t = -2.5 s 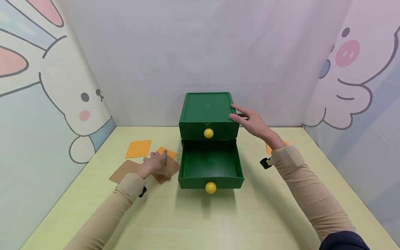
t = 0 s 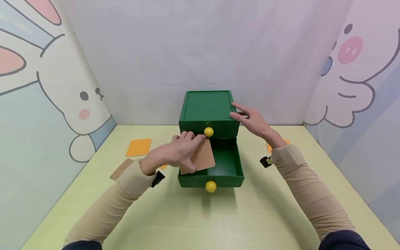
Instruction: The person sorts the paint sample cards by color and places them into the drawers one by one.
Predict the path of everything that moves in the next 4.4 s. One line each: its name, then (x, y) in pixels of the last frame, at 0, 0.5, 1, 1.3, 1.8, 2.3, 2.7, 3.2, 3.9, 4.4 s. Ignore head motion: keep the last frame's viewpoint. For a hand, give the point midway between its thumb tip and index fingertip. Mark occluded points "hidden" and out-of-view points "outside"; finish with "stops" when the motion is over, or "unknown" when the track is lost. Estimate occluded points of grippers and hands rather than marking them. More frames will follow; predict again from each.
brown paint sample card: (198, 156) (202, 169) stops
brown paint sample card: (124, 170) (124, 170) (124, 170) (128, 173) (129, 173) (133, 170) (145, 160) (163, 152) (189, 153) (201, 156)
left hand: (200, 154) (187, 149) (131, 162) (129, 168) (129, 170) (132, 168) (144, 158) (161, 153) (187, 160) (201, 164)

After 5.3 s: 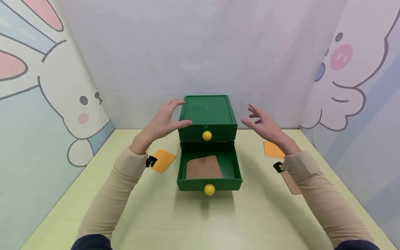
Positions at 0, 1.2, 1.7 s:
brown paint sample card: (294, 183) (296, 180) (286, 170)
right hand: (247, 112) (297, 180) (290, 171)

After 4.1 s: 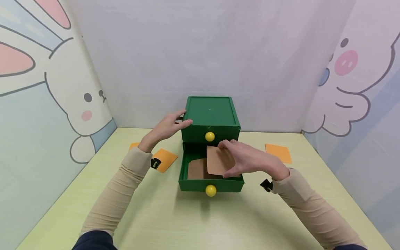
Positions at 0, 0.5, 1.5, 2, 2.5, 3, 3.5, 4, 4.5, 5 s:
brown paint sample card: (222, 162) (220, 164) (214, 165) (214, 165) (214, 165) (214, 165) (214, 165) (214, 165) hidden hidden
green drawer with yellow knob: (211, 169) (211, 169) (211, 169) (211, 169) (210, 168) (210, 165) (210, 161) (210, 157) (209, 153) (209, 150)
right hand: (221, 164) (220, 167) (208, 216) (206, 195) (207, 193) (207, 187) (207, 178) (206, 170) (206, 161) (206, 157)

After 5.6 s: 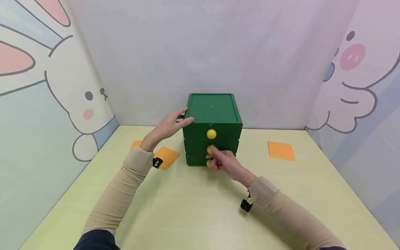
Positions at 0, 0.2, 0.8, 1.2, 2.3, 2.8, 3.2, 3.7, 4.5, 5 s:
green drawer with yellow knob: (211, 160) (211, 160) (211, 160) (210, 162) (211, 169) (211, 173) (212, 178) stops
right hand: (209, 156) (209, 168) (207, 167) (206, 172) (207, 188) (209, 198) (210, 208) (232, 189) (282, 149) (281, 148)

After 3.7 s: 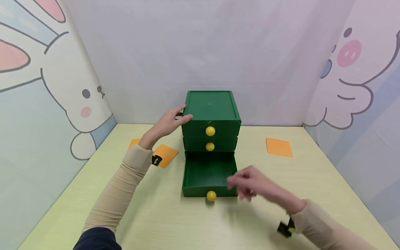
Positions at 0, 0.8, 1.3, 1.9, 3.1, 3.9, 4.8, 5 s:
orange paint sample card: (279, 147) (277, 146) (275, 146) (268, 142) (236, 164) (220, 167) (219, 177) (219, 177)
right hand: (231, 185) (280, 146) (279, 145) (272, 141) (238, 170) (222, 174) (237, 109) (237, 109)

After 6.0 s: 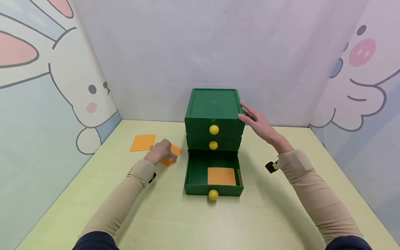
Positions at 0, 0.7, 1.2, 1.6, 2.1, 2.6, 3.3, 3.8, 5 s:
orange paint sample card: (168, 154) (169, 155) (169, 154) (173, 160) (190, 162) (201, 164) (205, 169) (204, 172) (204, 172)
left hand: (170, 156) (173, 153) (173, 153) (180, 161) (195, 167) (207, 170) (211, 175) (202, 168) (141, 138)

